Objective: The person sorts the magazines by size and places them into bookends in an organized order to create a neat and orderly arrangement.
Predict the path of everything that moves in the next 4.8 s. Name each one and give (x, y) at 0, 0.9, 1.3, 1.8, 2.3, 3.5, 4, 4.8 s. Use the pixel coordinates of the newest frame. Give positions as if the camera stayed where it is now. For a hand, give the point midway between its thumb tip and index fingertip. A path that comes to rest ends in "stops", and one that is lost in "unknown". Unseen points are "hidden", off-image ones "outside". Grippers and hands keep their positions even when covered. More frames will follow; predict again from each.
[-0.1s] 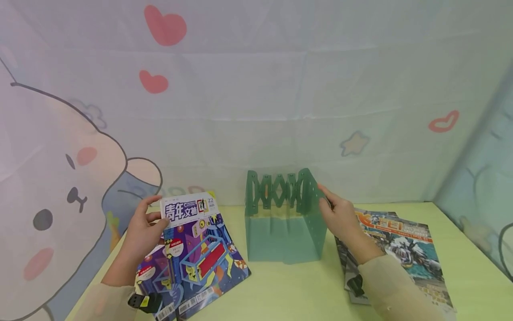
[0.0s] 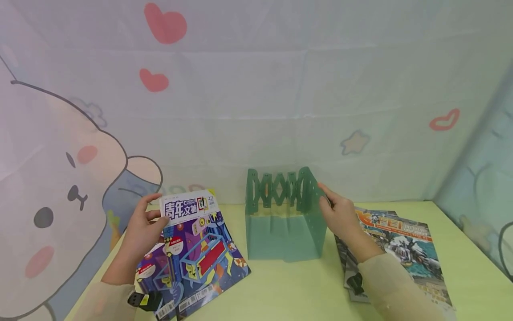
purple illustrated magazine with white title band: (202, 246) (201, 244) (202, 244) (205, 240) (207, 241) (210, 241) stops
left hand: (169, 201) (168, 201) (168, 203) (170, 202) (172, 202) (174, 203) (176, 206) (179, 210)

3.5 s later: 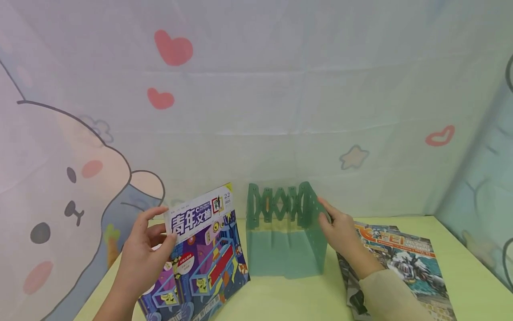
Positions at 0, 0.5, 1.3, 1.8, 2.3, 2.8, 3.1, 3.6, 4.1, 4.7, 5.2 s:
purple illustrated magazine with white title band: (211, 254) (213, 256) (214, 255) (214, 254) (213, 253) (213, 256) (216, 260) (226, 262) (225, 257) (229, 253) (232, 249)
left hand: (176, 215) (178, 219) (181, 223) (182, 223) (181, 224) (179, 227) (178, 233) (187, 235) (192, 230) (200, 227) (203, 224)

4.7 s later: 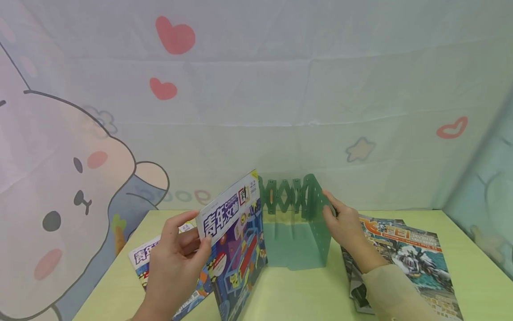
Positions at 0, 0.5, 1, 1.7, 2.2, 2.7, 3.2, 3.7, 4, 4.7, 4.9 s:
purple illustrated magazine with white title band: (236, 249) (239, 245) (241, 246) (243, 244) (246, 241) (248, 237) (250, 235) (250, 235) (251, 236) (252, 231) (252, 231)
left hand: (206, 222) (210, 219) (212, 219) (216, 217) (221, 215) (225, 212) (227, 211) (228, 212) (228, 210) (231, 207) (232, 207)

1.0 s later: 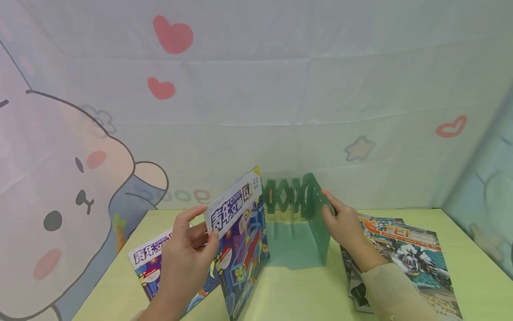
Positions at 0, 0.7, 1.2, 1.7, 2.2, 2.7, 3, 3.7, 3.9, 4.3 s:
purple illustrated magazine with white title band: (242, 243) (244, 241) (247, 239) (250, 235) (251, 232) (252, 233) (253, 234) (254, 229) stops
left hand: (213, 216) (218, 214) (223, 213) (226, 210) (229, 209) (229, 210) (230, 208) (232, 205) stops

